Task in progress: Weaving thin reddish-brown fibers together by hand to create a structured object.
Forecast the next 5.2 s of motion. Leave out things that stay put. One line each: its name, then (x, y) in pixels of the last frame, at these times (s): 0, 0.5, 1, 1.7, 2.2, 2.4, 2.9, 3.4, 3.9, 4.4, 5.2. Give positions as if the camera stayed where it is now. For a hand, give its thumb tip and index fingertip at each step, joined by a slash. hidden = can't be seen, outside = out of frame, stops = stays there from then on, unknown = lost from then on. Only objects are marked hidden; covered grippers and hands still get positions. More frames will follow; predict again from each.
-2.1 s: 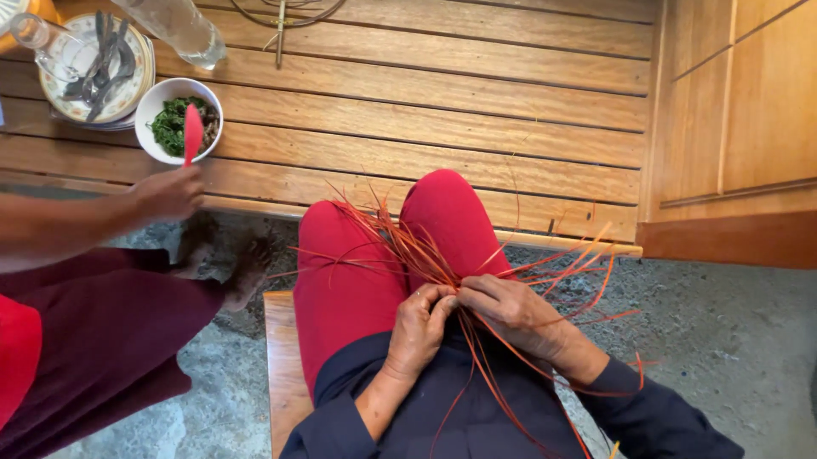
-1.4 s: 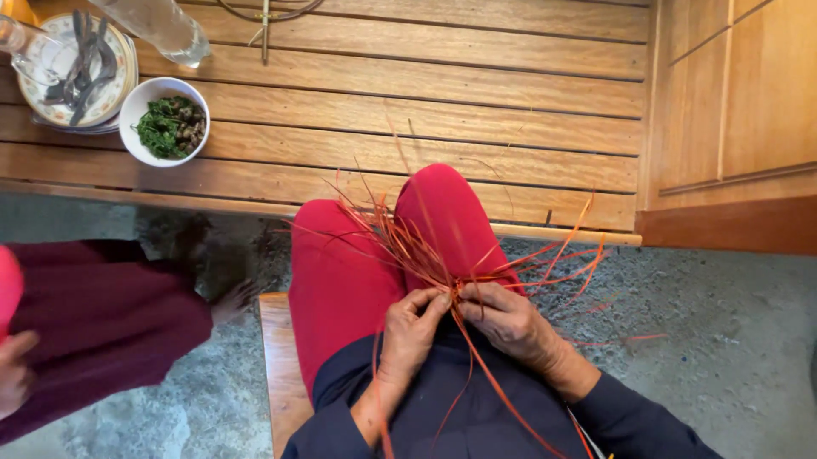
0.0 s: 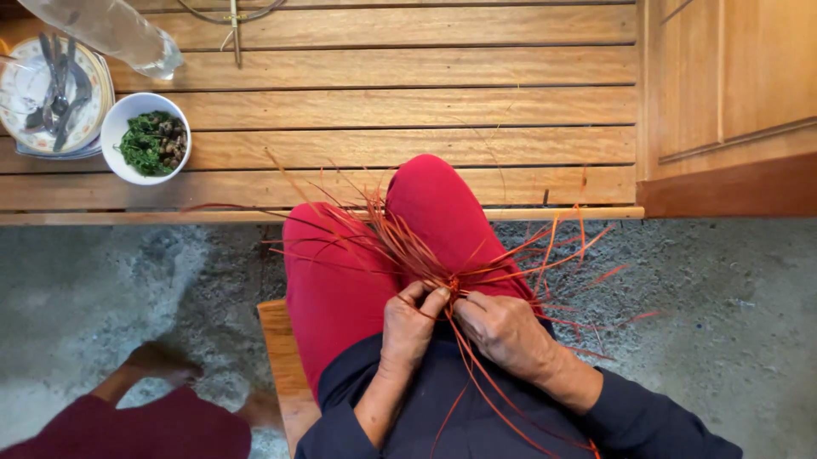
left hand: (446, 291)/(450, 295) (445, 292)/(447, 296) (457, 297)/(453, 293) (448, 295)/(439, 285) (443, 296)/(440, 301) (446, 301)/(447, 299) (446, 304)/(442, 297) (450, 294)/(447, 292) (443, 290)/(440, 285) (327, 292)/(333, 287) (448, 292)/(439, 282)
right hand: (458, 314)/(466, 320) (517, 368)/(508, 364) (601, 323)/(594, 312) (457, 300)/(449, 289) (405, 361)/(405, 355) (416, 366)/(408, 360) (462, 297)/(460, 283) (451, 300)/(451, 301) (442, 288)/(445, 284) stops

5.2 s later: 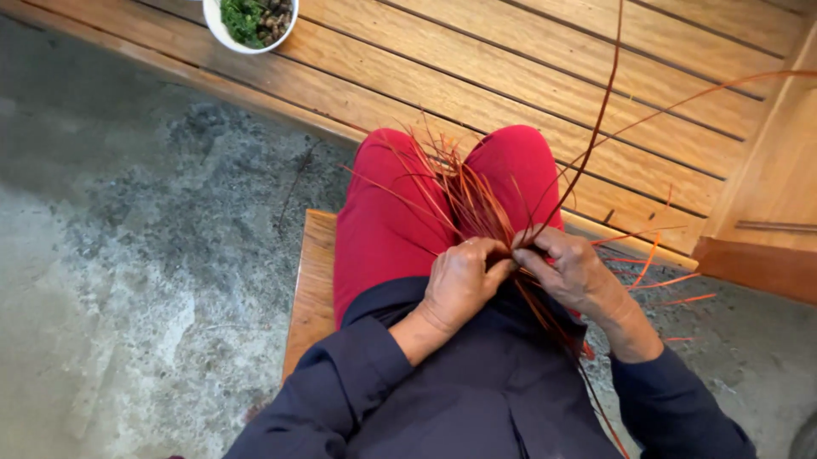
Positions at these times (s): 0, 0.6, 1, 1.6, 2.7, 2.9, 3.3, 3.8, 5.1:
right hand: (511, 254)/(512, 250) (518, 258)/(514, 255) (523, 294)/(518, 286) (523, 280)/(526, 263) (520, 273)/(511, 261) (521, 280)/(514, 272) (525, 286)/(517, 266) (517, 259)/(511, 253) (522, 287)/(512, 272)

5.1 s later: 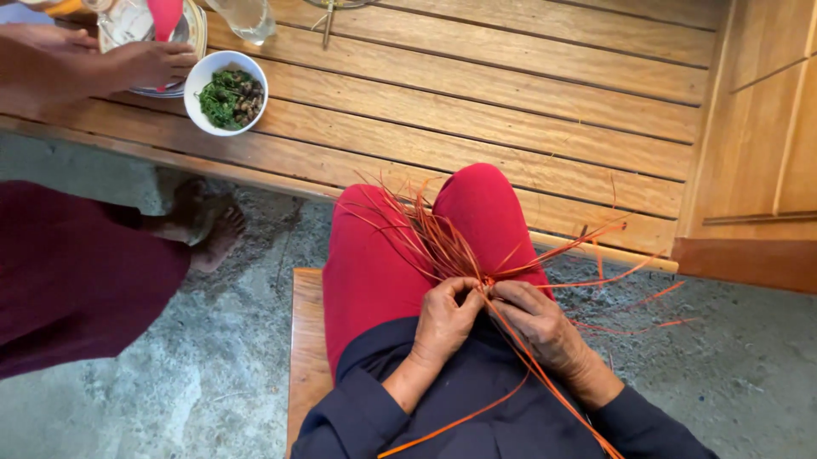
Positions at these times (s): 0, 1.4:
right hand: (496, 318)/(486, 304) (482, 294)/(478, 286)

